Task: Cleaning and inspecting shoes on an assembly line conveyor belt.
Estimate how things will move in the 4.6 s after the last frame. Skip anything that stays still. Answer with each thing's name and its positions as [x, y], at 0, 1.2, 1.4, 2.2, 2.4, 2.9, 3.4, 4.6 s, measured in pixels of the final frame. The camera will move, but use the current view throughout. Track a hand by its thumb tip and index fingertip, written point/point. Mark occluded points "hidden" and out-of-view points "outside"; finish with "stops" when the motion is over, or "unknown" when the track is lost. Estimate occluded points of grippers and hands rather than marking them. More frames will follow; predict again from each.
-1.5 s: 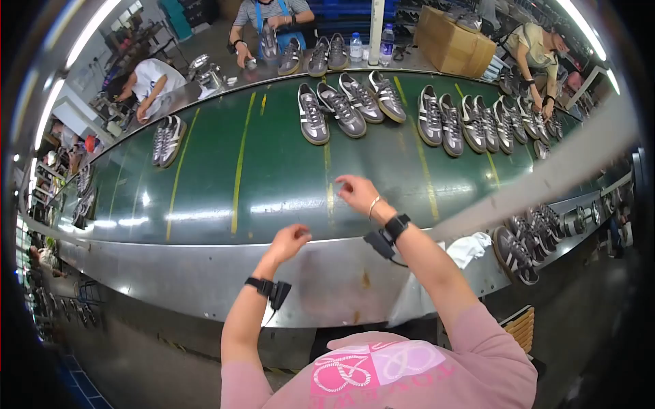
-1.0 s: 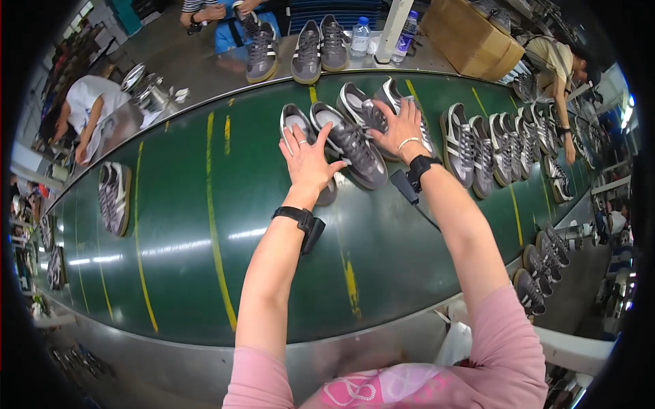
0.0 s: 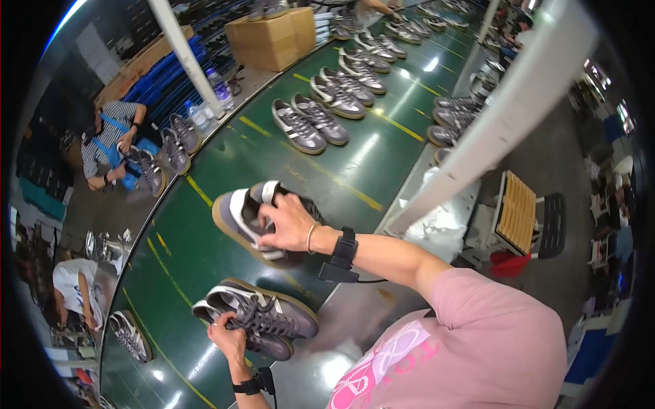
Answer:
pair of grey striped sneakers: [258, 317] [326, 348] stops
pair of grey striped sneakers: [266, 220] [376, 287] stops
pair of grey striped sneakers: [309, 123] [309, 123] [309, 123] [303, 141] [313, 140] [387, 101] [426, 200] [448, 182]
pair of grey striped sneakers: [448, 143] [448, 143] [448, 143] [455, 160] [456, 161] [446, 144] [438, 159] hidden
pair of grey striped sneakers: [456, 111] [456, 111] [456, 111] [456, 111] [456, 111] [456, 111] [456, 111] [444, 143]
left hand: [237, 329]/[234, 317] [434, 191]/[426, 184] [375, 135]/[361, 132] [289, 132]/[281, 134] [303, 131]/[295, 131] [384, 116]/[380, 104] [447, 215]/[446, 207] [469, 160]/[456, 150]
right hand: [262, 243]/[266, 223] [489, 178]/[488, 163] [478, 163]/[473, 142] [483, 167]/[480, 164] [480, 162]/[478, 163] [467, 143]/[465, 141] [461, 163]/[459, 160] [469, 139]/[472, 135]

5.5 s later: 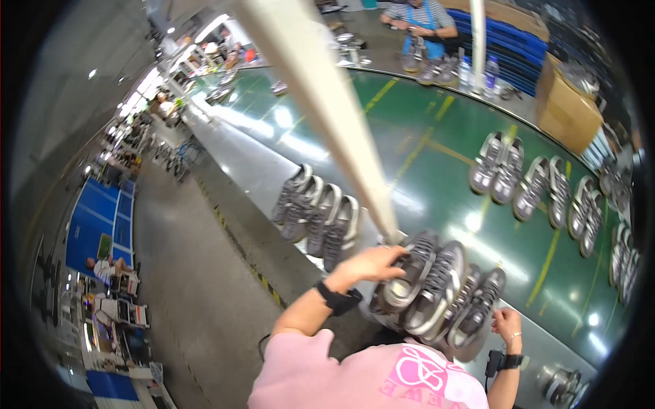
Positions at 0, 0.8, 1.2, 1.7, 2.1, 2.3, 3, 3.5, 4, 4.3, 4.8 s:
pair of grey striped sneakers: [423, 281] [440, 292] stops
grey sneaker with white stripes: [487, 163] [487, 163] [477, 150] [486, 149] [551, 270] [541, 309] [533, 342] [532, 341] [569, 321] [577, 325] [581, 334]
grey sneaker with white stripes: [508, 171] [508, 171] [499, 170] [511, 176] [584, 248] [550, 319] [549, 358] stops
left hand: [402, 273]/[405, 252] [517, 185]/[507, 161] [507, 167]/[494, 153] [507, 176]/[499, 167] [547, 281]/[556, 273] [525, 328]/[526, 328] [559, 320]/[561, 309] [564, 317]/[559, 305] [592, 295]/[591, 283] [595, 306]/[595, 294] [593, 319]/[597, 307]
right hand: [496, 311]/[493, 318] [509, 337]/[506, 352] [506, 339]/[502, 357] [509, 336]/[505, 350] [522, 337]/[513, 346] [552, 368]/[553, 367] unknown

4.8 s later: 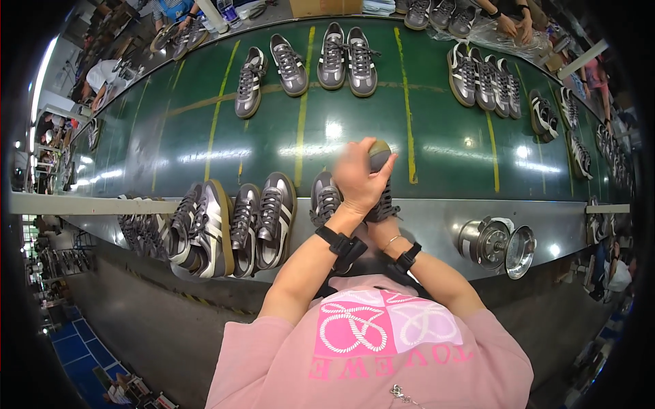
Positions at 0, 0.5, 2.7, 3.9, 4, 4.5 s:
grey sneaker with white stripes: [379, 184] [379, 180] [408, 150] [336, 167] [333, 172] [343, 209]
grey sneaker with white stripes: [327, 210] [327, 210] [327, 210] [327, 210] [327, 210] [380, 210]
small white cloth: hidden hidden hidden [444, 225] [445, 226] [440, 239]
left hand: [392, 156]/[373, 141] [388, 148]/[369, 133] [419, 115]/[394, 90] [327, 106]/[310, 97] [322, 114]/[308, 105] [339, 220]/[330, 202]
right hand: [372, 226]/[367, 221] [379, 227]/[371, 220] [390, 213]/[385, 206] [444, 230]/[444, 218] [447, 230]/[448, 218] [390, 220]/[396, 202]

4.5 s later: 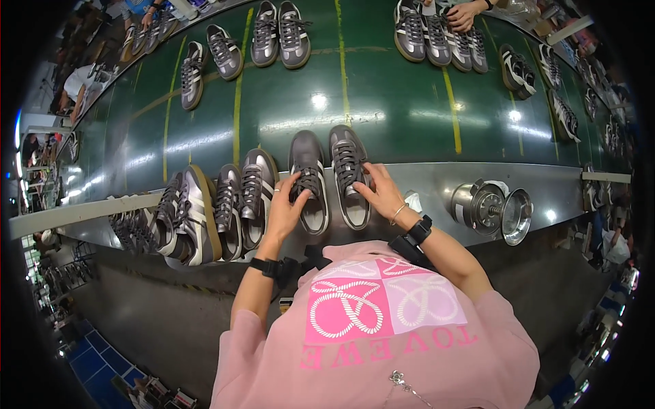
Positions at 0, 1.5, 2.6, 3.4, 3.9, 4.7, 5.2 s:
grey sneaker with white stripes: [350, 177] [328, 190] [325, 186] [340, 176] [336, 171] [337, 182] [338, 173]
left hand: [306, 192]/[296, 175] [331, 223]/[321, 216] [316, 213]/[295, 193] [304, 210]/[315, 204] [290, 196]/[288, 169] [287, 183]/[290, 166] [297, 208]/[301, 185]
right hand: [355, 188]/[362, 168] [358, 225]/[354, 224] [364, 211]/[368, 190] [367, 192]/[355, 186] [369, 181]/[367, 164] [355, 169]/[364, 164] [355, 202]/[363, 180]

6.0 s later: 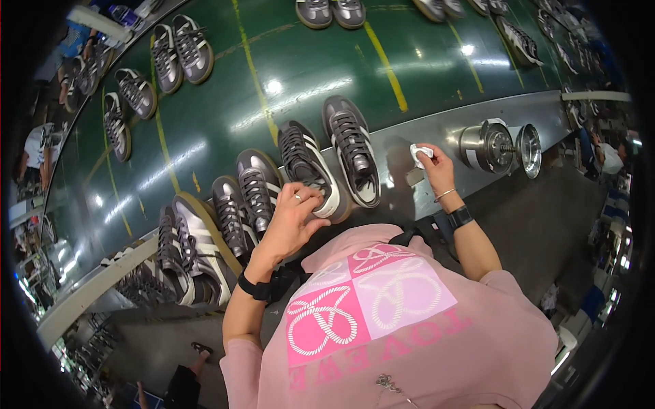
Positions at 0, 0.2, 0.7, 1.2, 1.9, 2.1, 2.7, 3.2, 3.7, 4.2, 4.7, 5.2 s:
grey sneaker with white stripes: [310, 172] [323, 198] [343, 227] [356, 233] [347, 228] [342, 223] [337, 225] [334, 231] [302, 257] [300, 262] [301, 259] [281, 214]
small white cloth: [421, 153] [398, 163] [360, 220] [359, 243] [327, 265] [331, 259] [319, 261] [331, 257] [308, 250] [306, 250] [303, 267] [361, 181]
left hand: [326, 225]/[319, 203] [338, 241]/[332, 204] [362, 262]/[361, 216] [370, 264]/[375, 226] [358, 251]/[358, 224] [352, 254]/[351, 228] [346, 252]/[346, 231] [334, 268]/[337, 237] [304, 294]/[310, 255] [300, 297]/[304, 259] [302, 296]/[306, 258] [310, 270]/[303, 250]
right hand: [418, 154]/[416, 145] [401, 158]/[393, 148] [377, 223]/[365, 217] [381, 234]/[362, 237] [343, 247]/[325, 255] [349, 242]/[338, 247] [334, 244]/[322, 252] [345, 236]/[329, 252] [323, 241]/[308, 251] [316, 246]/[303, 251] [315, 260]/[302, 264] [360, 185]/[356, 176]

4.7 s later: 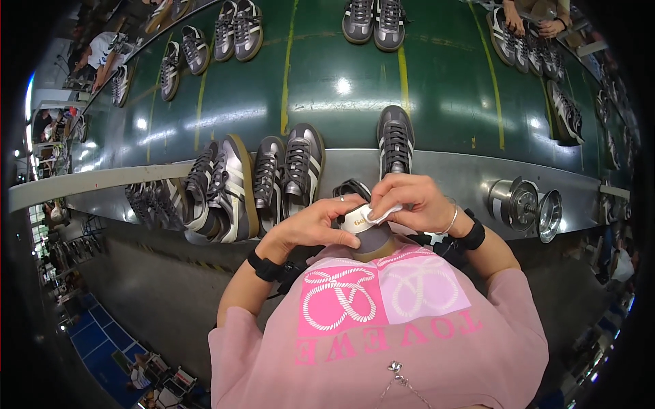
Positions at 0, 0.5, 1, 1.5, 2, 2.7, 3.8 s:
grey sneaker with white stripes: [363, 221] [360, 176] [350, 157] [332, 80] [284, 11] stops
grey sneaker with white stripes: [395, 144] [395, 144] [395, 157] [363, 53] [313, 7] stops
grey sneaker with white stripes: [225, 32] [225, 32] [225, 32] [225, 32] [225, 32] [213, 27] [430, 169]
grey sneaker with white stripes: [248, 30] [248, 30] [248, 30] [248, 30] [248, 30] [240, 39] [384, 152]
small white cloth: [381, 214] [436, 177] [445, 189] [450, 178] [447, 168] [446, 159] [560, 219]
left hand: [357, 249]/[374, 217] [369, 233]/[370, 213] [389, 215]/[387, 195] [350, 83]/[343, 69] [252, 18]/[239, 18] [224, 27]/[221, 28] [405, 201]/[420, 199]
right hand: [386, 218]/[377, 214] [432, 182]/[431, 173] [441, 193]/[440, 186] [446, 179]/[445, 173] [444, 170]/[444, 165] [444, 159]/[446, 152] [558, 222]/[563, 214]

